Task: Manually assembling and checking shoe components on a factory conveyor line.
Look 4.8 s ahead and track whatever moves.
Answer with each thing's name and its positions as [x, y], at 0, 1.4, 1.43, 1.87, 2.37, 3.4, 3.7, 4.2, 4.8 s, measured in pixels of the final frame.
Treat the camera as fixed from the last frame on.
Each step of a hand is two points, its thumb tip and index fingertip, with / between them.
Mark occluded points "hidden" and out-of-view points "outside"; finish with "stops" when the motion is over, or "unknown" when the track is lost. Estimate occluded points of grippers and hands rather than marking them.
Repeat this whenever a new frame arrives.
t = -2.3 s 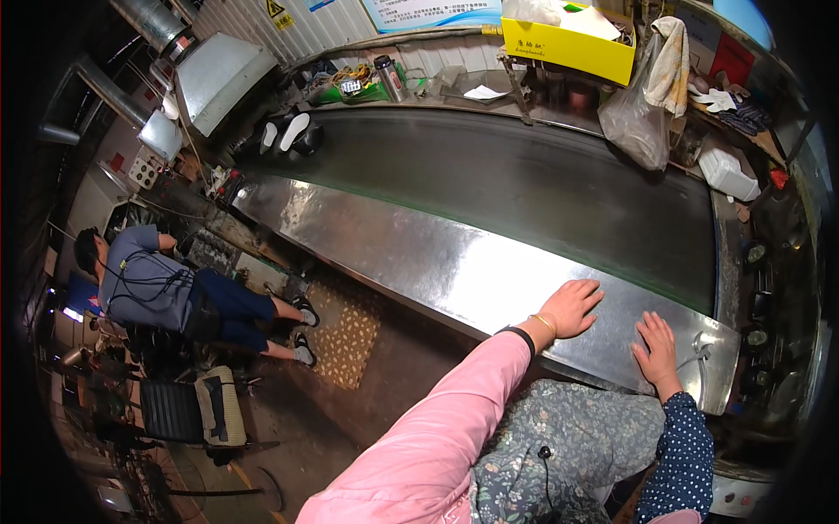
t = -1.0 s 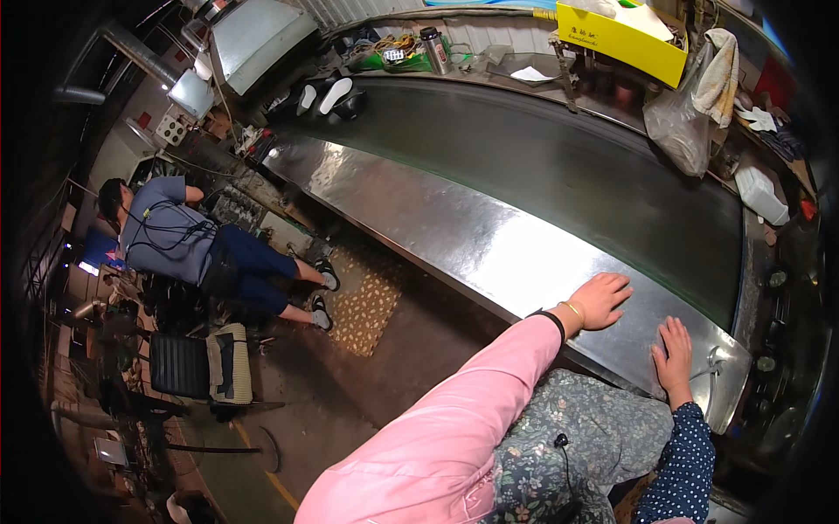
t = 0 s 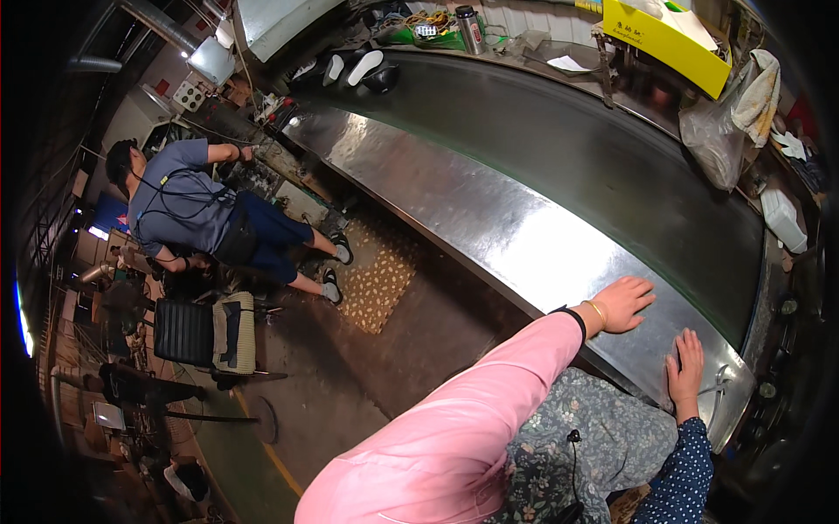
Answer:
left hand: [642, 320]/[653, 296] [641, 318]/[654, 295] [641, 318]/[655, 295] [611, 310]/[627, 291] [634, 319]/[648, 298] [635, 318]/[648, 297] [643, 319]/[658, 300] [631, 306]/[641, 290] [628, 315]/[641, 299]
right hand: [672, 360]/[680, 339] [671, 360]/[680, 340] [672, 361]/[680, 341] [661, 448]/[677, 433] [659, 462]/[677, 454] [667, 457]/[682, 447] [667, 470]/[681, 459] [639, 486]/[654, 488] [634, 517]/[635, 510]

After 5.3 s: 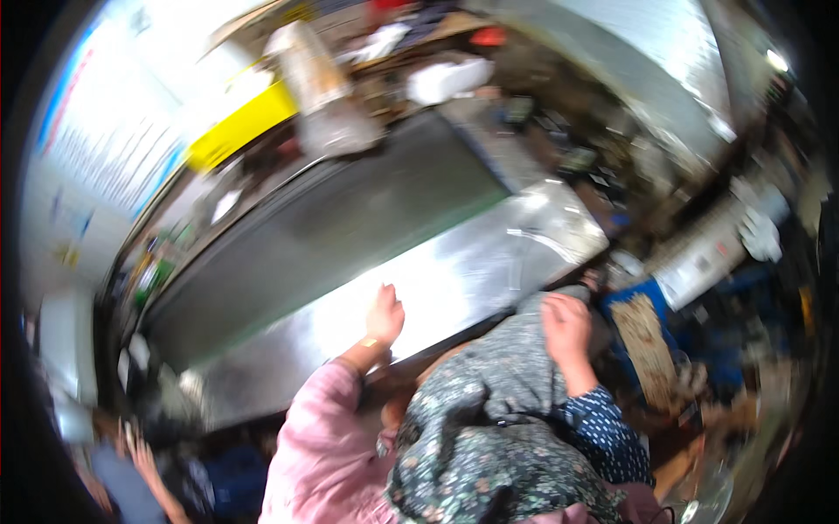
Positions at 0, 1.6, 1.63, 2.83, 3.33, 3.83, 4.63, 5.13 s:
right hand: [548, 308]/[549, 303] [555, 265]/[553, 277] [554, 265]/[552, 278] [576, 283]/[563, 279] [577, 279]/[565, 277] [575, 281]/[563, 279] [567, 327]/[568, 310] [580, 328]/[580, 320]

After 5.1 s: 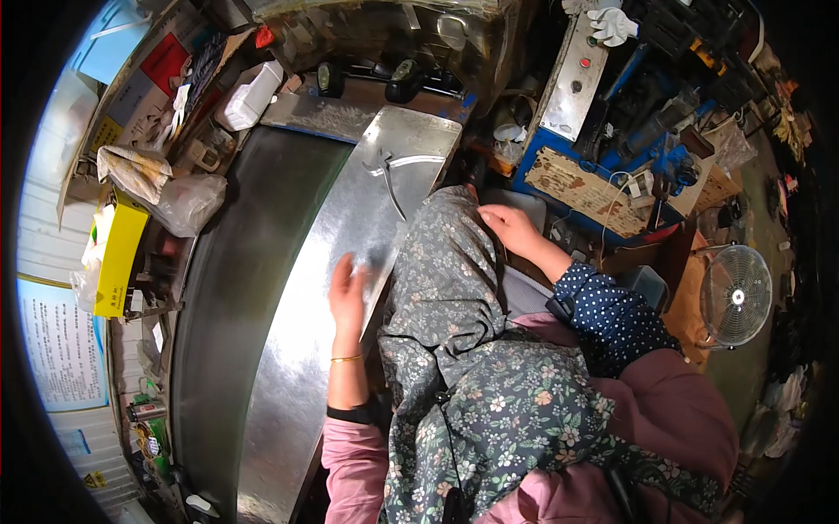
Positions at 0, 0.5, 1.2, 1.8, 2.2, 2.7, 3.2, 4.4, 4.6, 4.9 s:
left hand: [363, 270]/[353, 256] [460, 249]/[429, 214] [457, 249]/[429, 216] [458, 254]/[424, 224] [462, 259]/[450, 235] [465, 261]/[455, 243] [463, 259]/[454, 238] [466, 253]/[455, 232] [468, 256]/[454, 233] [416, 332]/[394, 303]
right hand: [485, 217]/[480, 210] [440, 217]/[439, 216] [448, 214]/[452, 216] [473, 225]/[471, 214] [430, 226]/[429, 220] [437, 236]/[439, 230] [435, 226]/[433, 217] [448, 199]/[452, 200] [428, 215]/[429, 209] [414, 227]/[409, 221]

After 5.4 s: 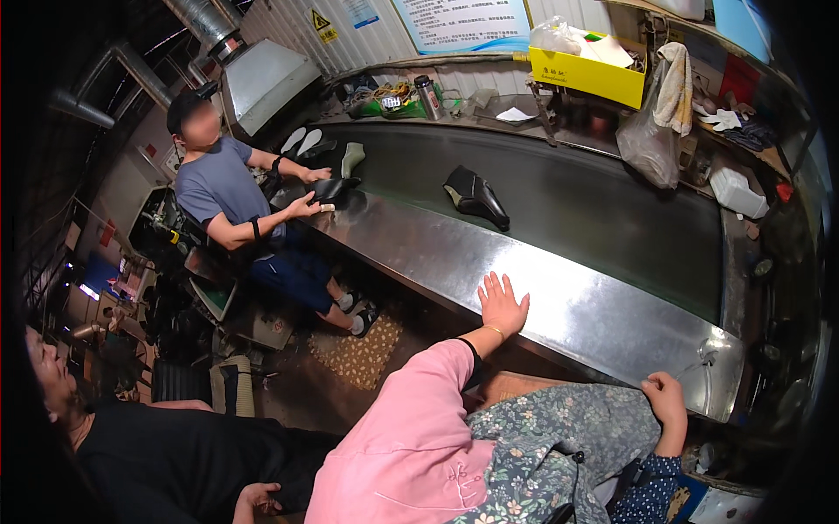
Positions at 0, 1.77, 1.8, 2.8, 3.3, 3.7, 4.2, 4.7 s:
black shoe with white insole: [476, 198] [655, 421] [646, 424] [643, 458] [623, 453] [616, 447] [620, 429] [625, 429]
left hand: [526, 297]/[501, 276] [609, 457]/[665, 406] [628, 457]/[685, 392] [660, 438]/[681, 405] [655, 430]/[670, 404] [657, 419]/[669, 394] [654, 397]/[634, 392] [613, 414]/[606, 409]
right hand: [644, 388]/[650, 381] [715, 446]/[722, 429] [707, 453]/[716, 434] [688, 426]/[690, 416] [645, 459]/[629, 448] [626, 437]/[639, 437] [613, 437]/[646, 442] [614, 444]/[653, 447]

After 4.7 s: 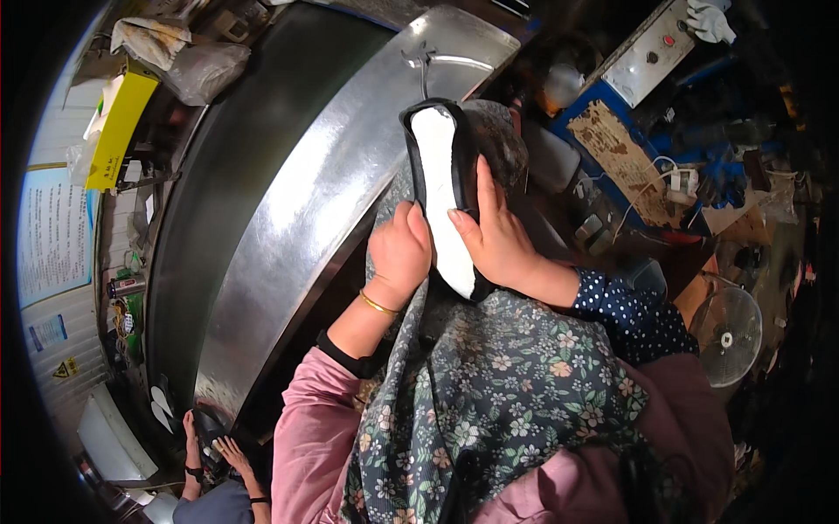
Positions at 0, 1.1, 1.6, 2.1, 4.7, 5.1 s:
black shoe with white insole: [442, 199] [470, 224] [562, 254] [493, 129] hidden hidden
left hand: [418, 209]/[414, 214] [463, 132]/[475, 122] [585, 258]/[610, 214] [377, 135]/[362, 119] [379, 149]/[363, 135] [378, 150]/[363, 135]
right hand: [455, 219]/[487, 163] [476, 132]/[455, 123] [628, 182]/[573, 174] [586, 117]/[541, 118] [451, 185]/[441, 179] [450, 187]/[440, 180]

